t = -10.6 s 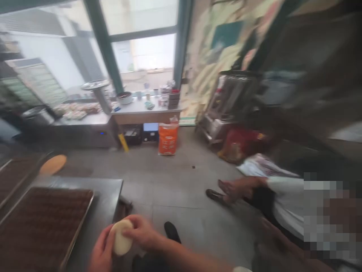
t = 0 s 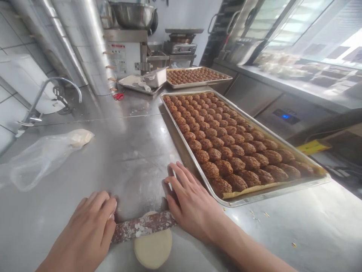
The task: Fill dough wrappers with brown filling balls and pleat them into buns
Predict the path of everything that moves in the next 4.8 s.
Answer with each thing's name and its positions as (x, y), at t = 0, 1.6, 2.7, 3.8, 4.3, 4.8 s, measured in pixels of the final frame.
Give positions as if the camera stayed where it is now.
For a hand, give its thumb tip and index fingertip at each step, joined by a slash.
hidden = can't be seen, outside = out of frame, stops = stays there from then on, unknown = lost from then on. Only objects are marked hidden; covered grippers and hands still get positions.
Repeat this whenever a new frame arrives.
round pale dough wrapper: (153, 243) outside outside hidden hidden hidden
floury brown wooden rolling pin: (141, 226) outside outside outside outside outside
left hand: (112, 216)/(112, 222) outside outside/(115, 267) unknown
right hand: (171, 195)/(166, 183) outside outside/(180, 238) unknown

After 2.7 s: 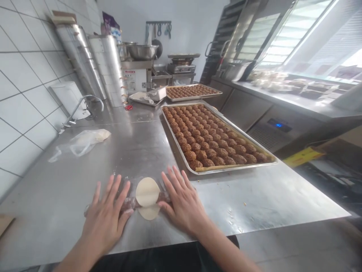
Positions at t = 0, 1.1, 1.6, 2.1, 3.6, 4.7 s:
round pale dough wrapper: (148, 198) (145, 217) (144, 214) (146, 217) (144, 221) (144, 204)
floury brown wooden rolling pin: (135, 203) (151, 205) (155, 211) (158, 214) (139, 236) (97, 197)
left hand: (130, 209)/(130, 184) (127, 243)/(129, 220) (135, 255)/(136, 230) (136, 261)/(140, 234) (108, 245)/(124, 226) (68, 209)/(73, 199)
right hand: (158, 204)/(162, 175) (155, 212)/(152, 197) (154, 210)/(154, 197) (156, 219)/(159, 197) (144, 200)/(149, 204) (143, 184)/(143, 183)

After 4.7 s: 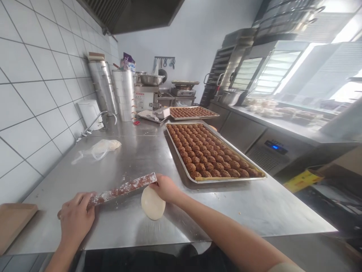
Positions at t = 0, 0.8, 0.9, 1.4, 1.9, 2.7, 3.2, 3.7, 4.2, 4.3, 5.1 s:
round pale dough wrapper: (153, 202) (152, 203) (152, 204) (153, 204) (153, 201) (153, 202) (154, 203) (140, 208) (104, 178) (107, 188) (122, 173)
floury brown wooden rolling pin: (112, 194) (109, 192) (109, 193) (109, 193) (108, 193) (107, 194) (106, 193) (97, 186) (85, 183) (87, 184) (88, 187)
left hand: (90, 201)/(94, 193) (87, 201)/(91, 192) (87, 201)/(91, 192) (87, 202)/(91, 192) (87, 201)/(91, 191) (87, 202)/(90, 192) (85, 202)/(89, 192) (77, 201)/(75, 193) (70, 202)/(64, 197) stops
right hand: (152, 185)/(152, 185) (152, 192)/(148, 192) (154, 196)/(147, 197) (152, 185)/(148, 187) (152, 188)/(152, 184) (152, 193)/(151, 188) (153, 193)/(150, 191) (138, 198)/(137, 197) (108, 170)/(106, 171) (111, 175)/(111, 176) (127, 170)/(125, 165)

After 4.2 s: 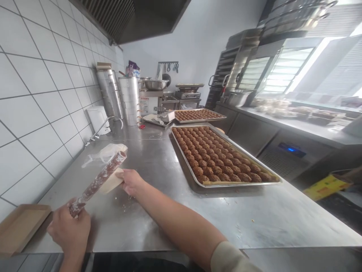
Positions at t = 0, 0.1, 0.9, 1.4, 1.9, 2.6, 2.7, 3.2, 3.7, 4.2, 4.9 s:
round pale dough wrapper: (112, 181) (114, 191) (128, 177) (158, 210) (141, 185) (138, 216) (144, 218) (153, 215) (153, 212) (155, 212) (156, 208)
floury brown wooden rolling pin: (94, 187) (95, 187) (97, 191) (108, 191) (106, 193) (104, 193) (105, 193) (113, 196) (117, 196) (147, 210) (149, 197)
left hand: (80, 204)/(75, 199) (81, 204)/(76, 199) (81, 205)/(77, 198) (88, 203)/(85, 193) (86, 206)/(82, 195) (85, 206)/(82, 195) (85, 206)/(82, 195) (94, 203)/(93, 191) (97, 204)/(98, 194) (130, 216)/(131, 211) (137, 182)/(132, 188)
right hand: (116, 174)/(113, 175) (118, 178)/(119, 179) (133, 174)/(132, 169) (165, 205)/(163, 193) (150, 194)/(141, 184) (145, 205)/(142, 204) (152, 207)/(149, 207) (162, 214)/(159, 199) (160, 227)/(159, 201) (169, 193)/(173, 201) (163, 178)/(165, 175)

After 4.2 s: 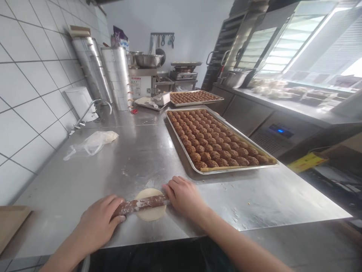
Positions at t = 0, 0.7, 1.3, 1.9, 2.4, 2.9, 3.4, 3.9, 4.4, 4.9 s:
floury brown wooden rolling pin: (141, 204) (143, 189) (143, 193) (141, 206) (142, 228) (139, 231) (135, 193) (139, 205) (146, 236) (140, 226)
left hand: (122, 212)/(124, 206) (129, 173)/(124, 180) (129, 184)/(129, 172) (132, 212)/(131, 185) (128, 246)/(132, 219) (119, 244)/(132, 223) (124, 185)/(122, 169) (129, 211)/(123, 187) (120, 258)/(133, 235) (135, 248)/(128, 225)
right hand: (166, 184)/(170, 192) (159, 167)/(161, 164) (158, 176)/(161, 165) (161, 204)/(165, 179) (172, 249)/(175, 207) (181, 233)/(177, 203) (150, 172)/(154, 156) (161, 193)/(162, 169) (186, 242)/(184, 206) (140, 177)/(134, 163)

